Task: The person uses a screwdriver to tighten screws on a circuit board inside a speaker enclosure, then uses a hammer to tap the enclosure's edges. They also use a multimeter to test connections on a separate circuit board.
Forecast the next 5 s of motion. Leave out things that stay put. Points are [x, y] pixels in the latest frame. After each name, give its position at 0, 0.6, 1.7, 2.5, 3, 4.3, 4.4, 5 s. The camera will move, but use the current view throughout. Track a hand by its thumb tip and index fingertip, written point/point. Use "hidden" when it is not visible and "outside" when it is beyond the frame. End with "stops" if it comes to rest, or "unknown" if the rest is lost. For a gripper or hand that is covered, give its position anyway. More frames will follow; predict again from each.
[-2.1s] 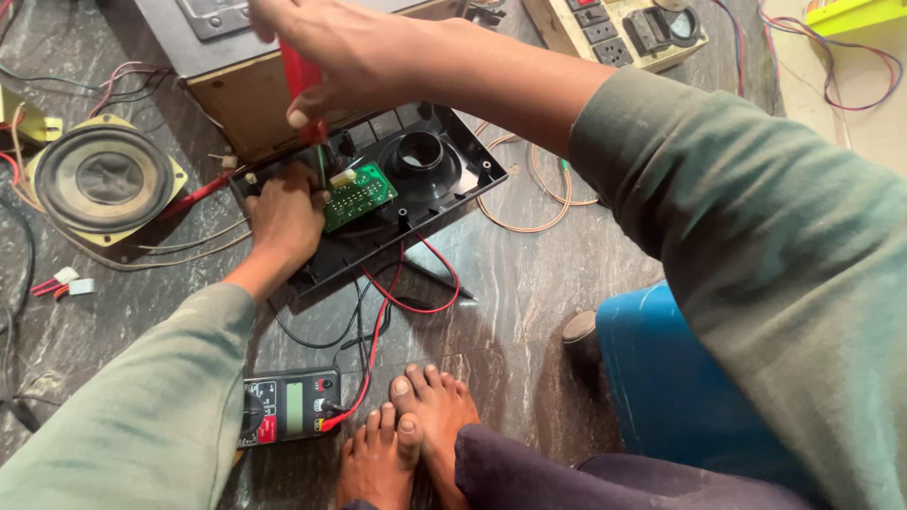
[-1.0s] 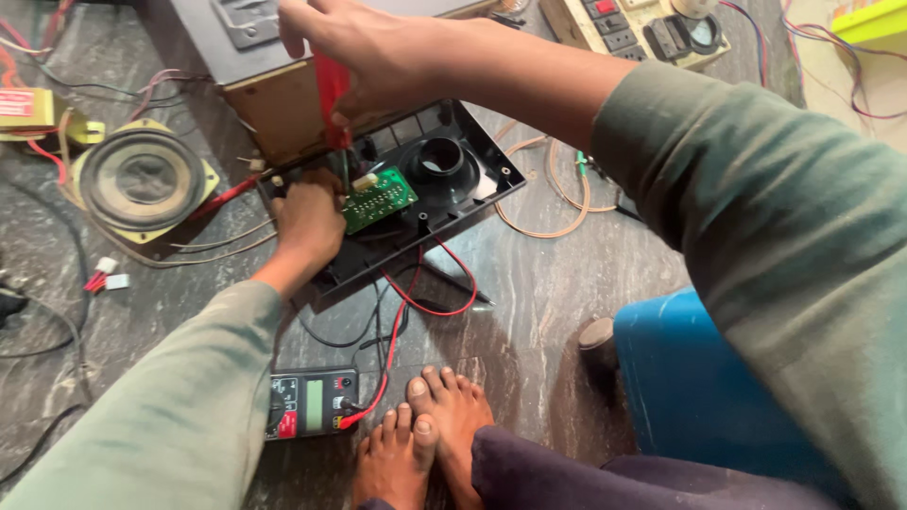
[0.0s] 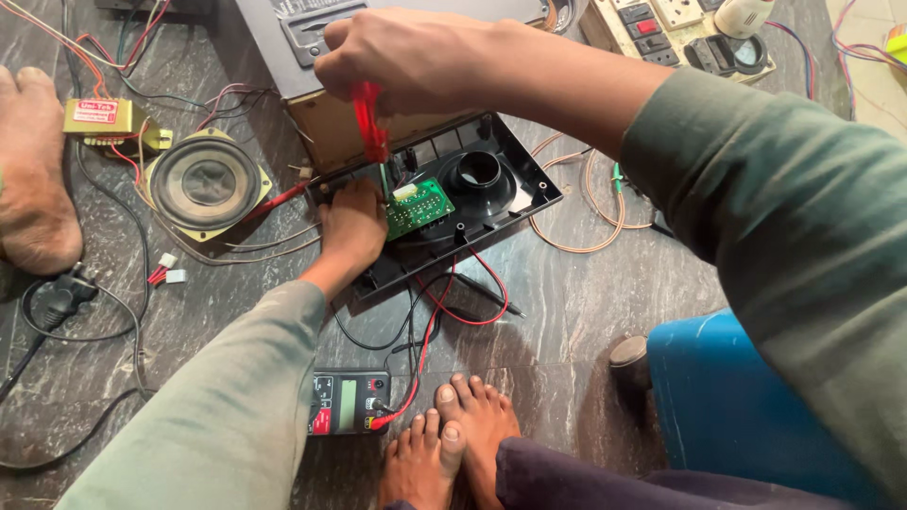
red-handled screwdriver: [374, 139] [377, 136] [384, 133] [398, 124] [404, 126] [392, 128] [391, 132] [405, 129]
left hand: [380, 209]/[376, 197] [387, 211]/[381, 197] [385, 210]/[379, 199] [379, 209]/[395, 185] [391, 201]/[393, 191] [389, 206]/[389, 192] [390, 206]/[389, 194] [387, 194]/[395, 187]
right hand: [384, 115]/[363, 93] [379, 126]/[354, 81] [386, 116]/[363, 68] [407, 108]/[378, 62] [417, 105]/[419, 80] [396, 128]/[379, 70] [398, 114]/[389, 83] [398, 109]/[426, 87]

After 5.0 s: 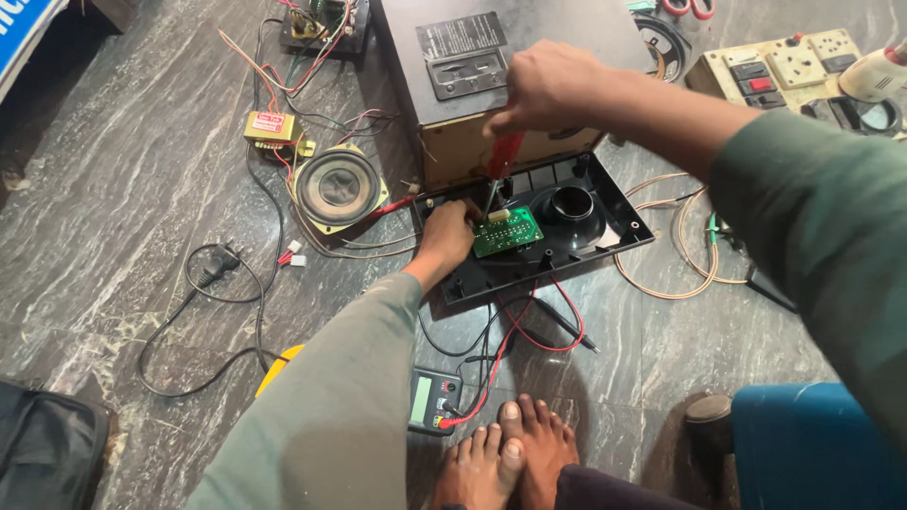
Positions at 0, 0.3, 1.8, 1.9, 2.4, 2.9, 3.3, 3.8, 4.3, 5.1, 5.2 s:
left hand: [469, 219]/[478, 213] [472, 223]/[477, 214] [476, 235]/[473, 216] [476, 235]/[477, 218] [478, 237]/[475, 219] [478, 235]/[478, 219] [478, 236]/[477, 217] [478, 239]/[477, 220] [477, 237]/[477, 194] [478, 238]/[480, 202] [476, 239]/[479, 206]
right hand: [497, 141]/[525, 124] [503, 138]/[497, 112] [482, 143]/[478, 110] [488, 135]/[493, 133] [472, 129]/[509, 108] [508, 124]/[497, 112] [510, 137]/[513, 115] [480, 131]/[501, 110] [480, 145]/[497, 106] [484, 127]/[494, 114] [481, 127]/[493, 111]

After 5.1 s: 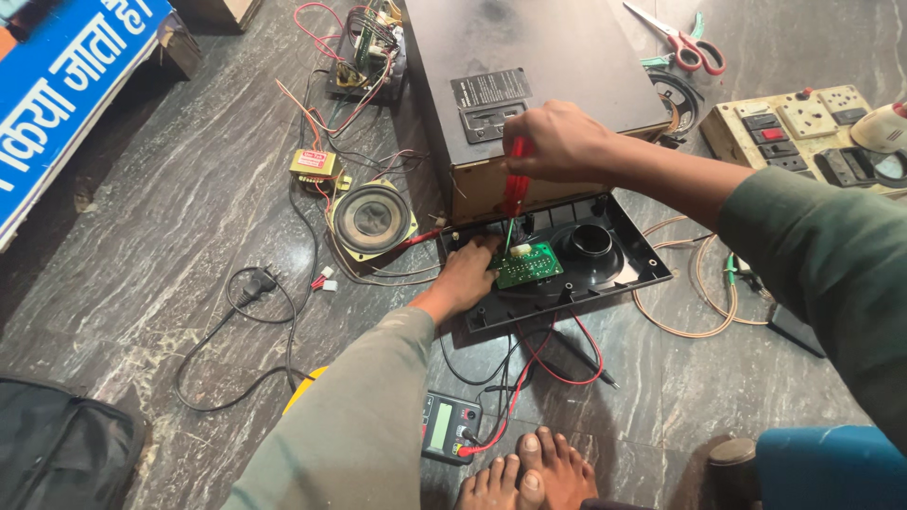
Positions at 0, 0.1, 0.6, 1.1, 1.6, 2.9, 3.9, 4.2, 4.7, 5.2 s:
red-handled screwdriver: [516, 193] [513, 192] [517, 194] [510, 183] [413, 198] [430, 230] [452, 212] [453, 208] [465, 206] [457, 209]
left hand: [496, 272]/[499, 237] [494, 273]/[498, 241] [497, 274]/[496, 255] [456, 256]/[460, 246] [374, 285]/[370, 283] [418, 302]/[411, 291] [427, 310]/[413, 299] [439, 288]/[428, 274] [438, 286]/[425, 295] [435, 280]/[417, 288]
right hand: [507, 167]/[516, 155] [503, 166]/[515, 152] [501, 163]/[531, 149] [514, 167]/[526, 155] [417, 172]/[424, 157] [426, 200]/[436, 192] [450, 181]/[464, 175] [454, 175]/[471, 172] [470, 171]/[484, 166] [463, 175]/[476, 168]

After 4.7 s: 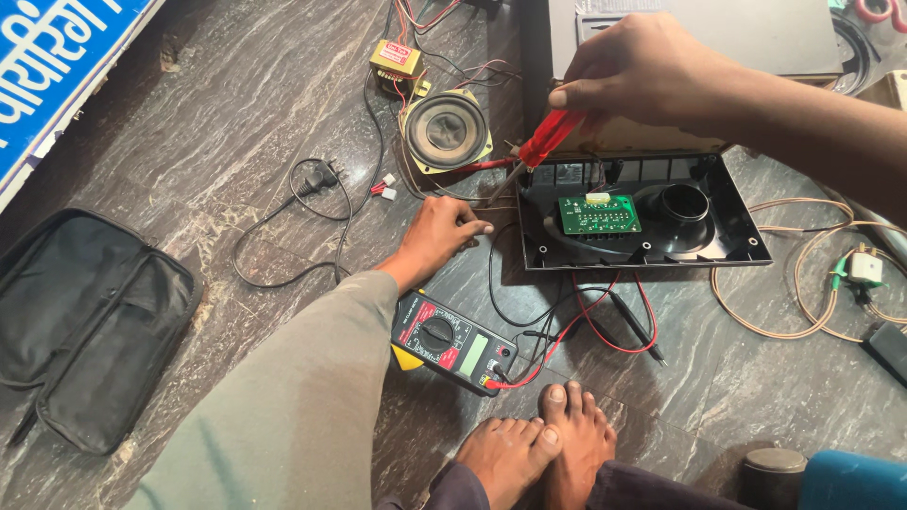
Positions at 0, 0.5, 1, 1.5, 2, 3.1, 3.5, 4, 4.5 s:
red-handled screwdriver: [543, 142] [533, 143] [550, 142] [555, 136] [565, 132] [567, 134] [566, 134] [555, 134] [580, 121]
left hand: [490, 225]/[475, 231] [489, 218]/[468, 222] [492, 210]/[469, 210] [489, 195]/[469, 196] [496, 192]/[479, 192] [499, 199]/[483, 201] [498, 195]/[475, 196] [489, 196]/[468, 193] [506, 193]/[488, 189]
right hand: [559, 102]/[575, 100] [550, 105]/[565, 100] [578, 99]/[600, 116] [579, 92]/[603, 111] [592, 89]/[612, 107] [590, 87]/[610, 106] [594, 87]/[606, 100] [584, 110]/[595, 109] [599, 113]/[601, 75]

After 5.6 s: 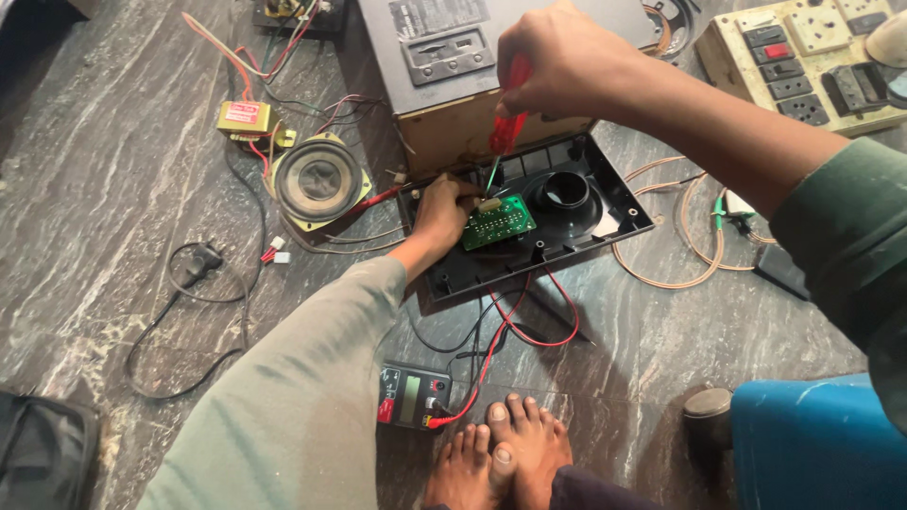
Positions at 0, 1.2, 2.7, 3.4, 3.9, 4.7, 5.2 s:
red-handled screwdriver: [505, 133] [536, 127] [521, 127] [539, 125] [527, 126] [518, 110] [516, 126]
left hand: [474, 202]/[478, 193] [508, 201]/[509, 188] [512, 203]/[510, 188] [502, 198]/[509, 189] [502, 198]/[509, 194] [552, 128]/[515, 105] [542, 132]/[536, 124]
right hand: [506, 112]/[512, 87] [533, 110]/[545, 77] [518, 113]/[501, 88] [533, 92]/[550, 72] [538, 107]/[523, 89] [512, 97]/[518, 78] [517, 124]/[507, 91]

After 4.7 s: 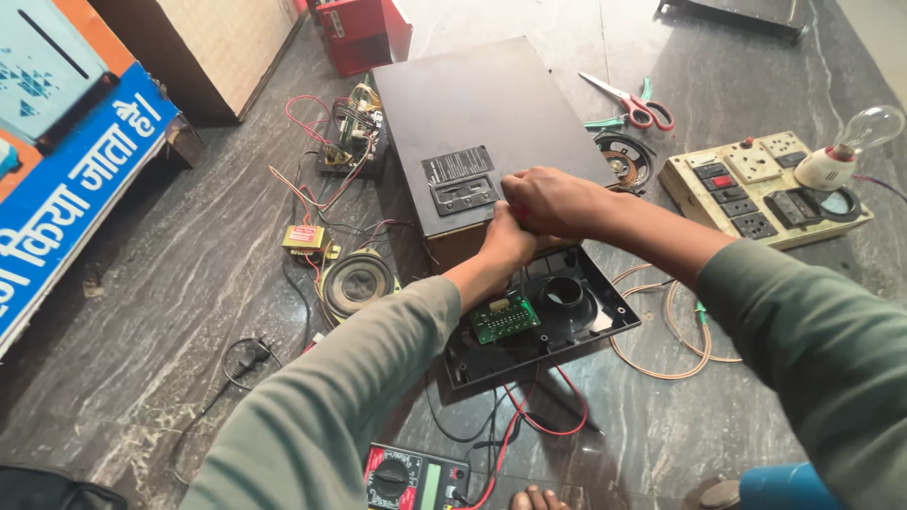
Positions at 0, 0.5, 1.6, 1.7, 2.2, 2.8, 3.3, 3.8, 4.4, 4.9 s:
red-handled screwdriver: [522, 224] [520, 237] [522, 245] [526, 247] [531, 228] [530, 237] [538, 242] stops
left hand: [552, 238]/[519, 219] [543, 241]/[537, 235] [540, 256]/[529, 253] [540, 259]/[529, 249] [539, 246]/[533, 228] [518, 263]/[536, 241] [513, 313]/[531, 288] [501, 313]/[524, 289] [505, 318]/[526, 287] [515, 318]/[528, 291]
right hand: [516, 214]/[520, 200] [521, 235]/[512, 209] [513, 217]/[525, 206] [509, 213]/[530, 204] [533, 214]/[531, 207] [535, 223]/[528, 197] [529, 232]/[536, 190] [524, 216]/[553, 200] [557, 227]/[554, 205] [550, 239]/[542, 214]

